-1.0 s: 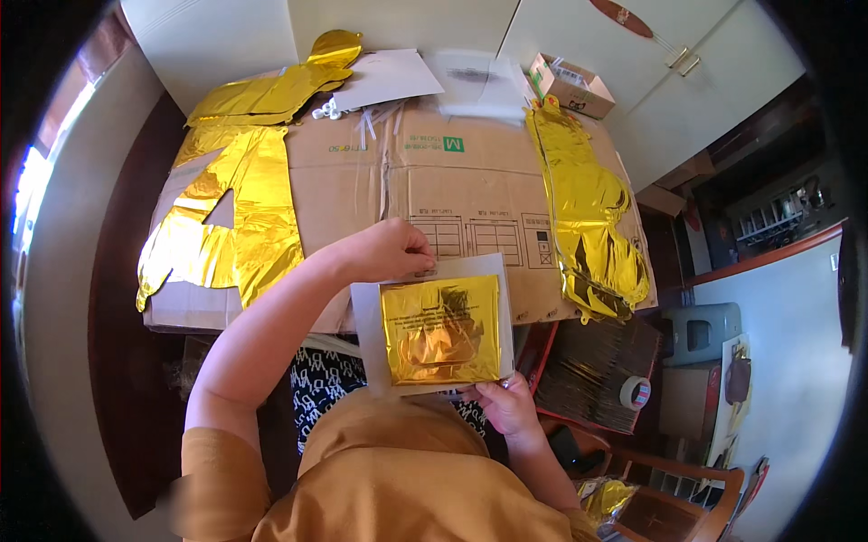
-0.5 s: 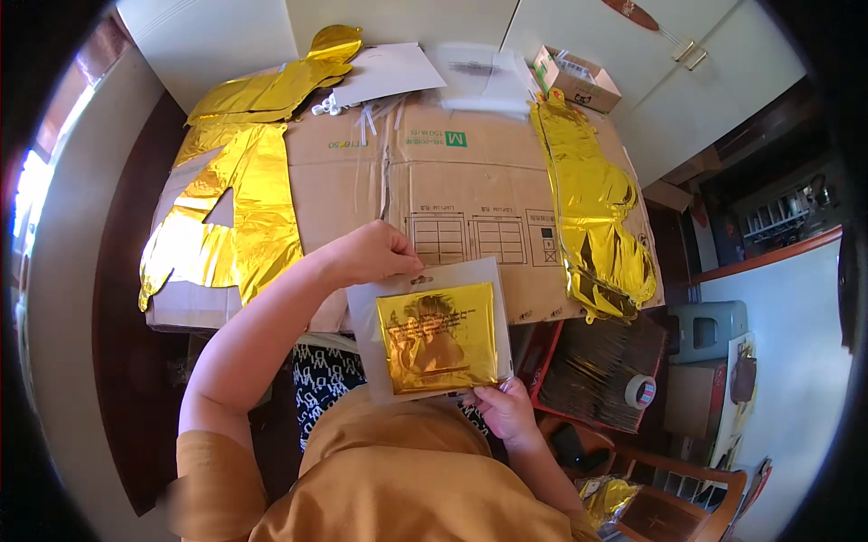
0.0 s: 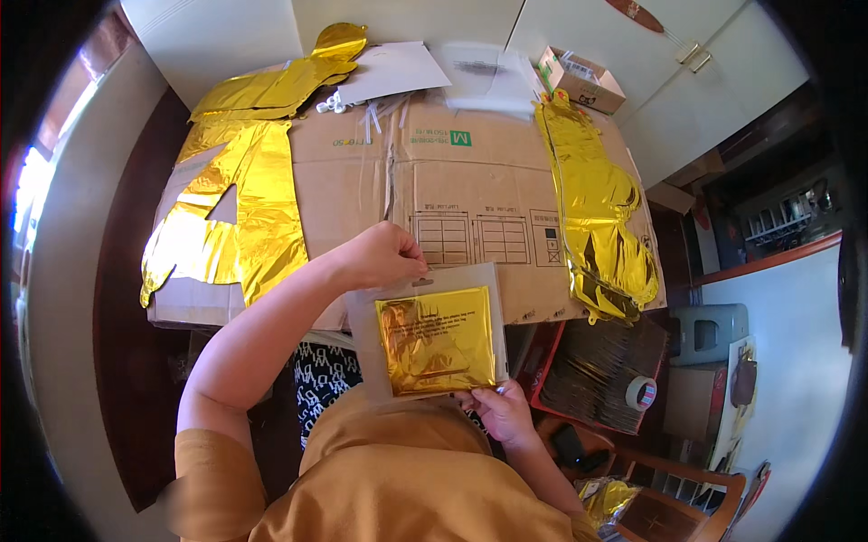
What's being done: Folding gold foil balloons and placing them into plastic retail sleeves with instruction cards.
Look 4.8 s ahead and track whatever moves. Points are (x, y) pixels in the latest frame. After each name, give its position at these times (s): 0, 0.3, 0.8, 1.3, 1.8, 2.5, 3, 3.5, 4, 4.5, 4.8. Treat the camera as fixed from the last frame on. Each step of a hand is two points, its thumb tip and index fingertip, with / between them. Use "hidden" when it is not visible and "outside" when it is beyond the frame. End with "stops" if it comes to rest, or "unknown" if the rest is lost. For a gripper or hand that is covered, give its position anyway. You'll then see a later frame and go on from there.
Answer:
plastic sleeve with folded gold balloon and card: (431, 336) (429, 338) (445, 301) (452, 290) (448, 281) (444, 266) stops
thin clear plastic straw: hidden hidden hidden hidden hidden hidden (412, 122) (514, 291) (479, 307) hidden hidden
left hand: (421, 271)/(415, 273) (417, 266)/(411, 272) (408, 354)/(419, 301) (403, 350)/(412, 309) (432, 342)/(439, 303) (452, 332)/(470, 296) (452, 333)/(467, 299) (442, 329)/(442, 315) stops
right hand: (476, 389)/(468, 375) (477, 392)/(470, 378) (488, 356)/(480, 349) (490, 350)/(486, 345) (498, 339)/(505, 322) (505, 328)/(504, 313) (410, 123)/(424, 125) (503, 233)/(509, 227) (509, 336)/(512, 337) (503, 323)/(508, 309) (512, 319)/(514, 301)

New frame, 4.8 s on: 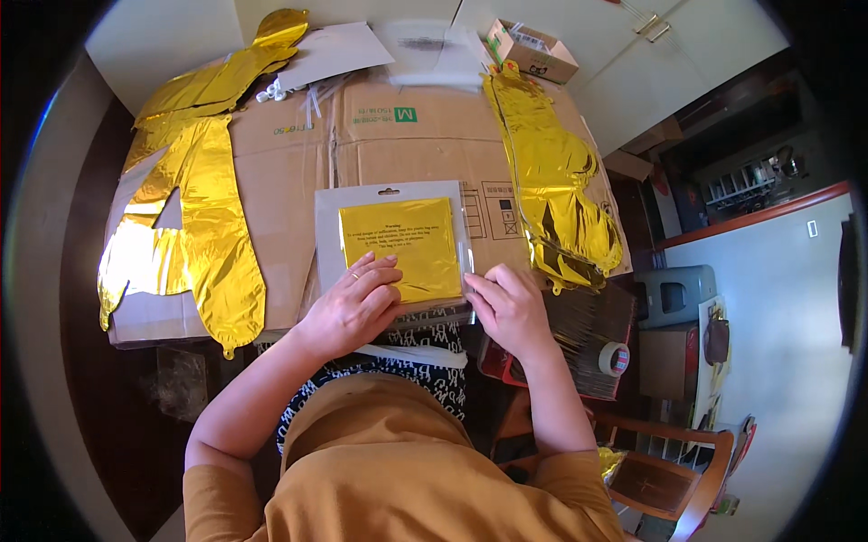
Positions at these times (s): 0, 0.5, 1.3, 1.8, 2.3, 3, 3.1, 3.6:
clear adhesive backing strip: hidden hidden hidden (461, 313) (443, 298) hidden hidden hidden
left hand: (396, 309)/(395, 297) (398, 304)/(395, 288) (417, 304)/(442, 295) (415, 304)/(440, 297) (424, 315)/(438, 300) (234, 401)/(229, 396) (280, 405)/(273, 396) (342, 330)/(340, 315)
right hand: (473, 296)/(473, 278) (467, 293)/(470, 270) (476, 307)/(482, 292) (470, 328)/(476, 325) (451, 287)/(462, 286) (444, 297)/(454, 287) (448, 307)/(456, 292) (461, 309)/(457, 288)

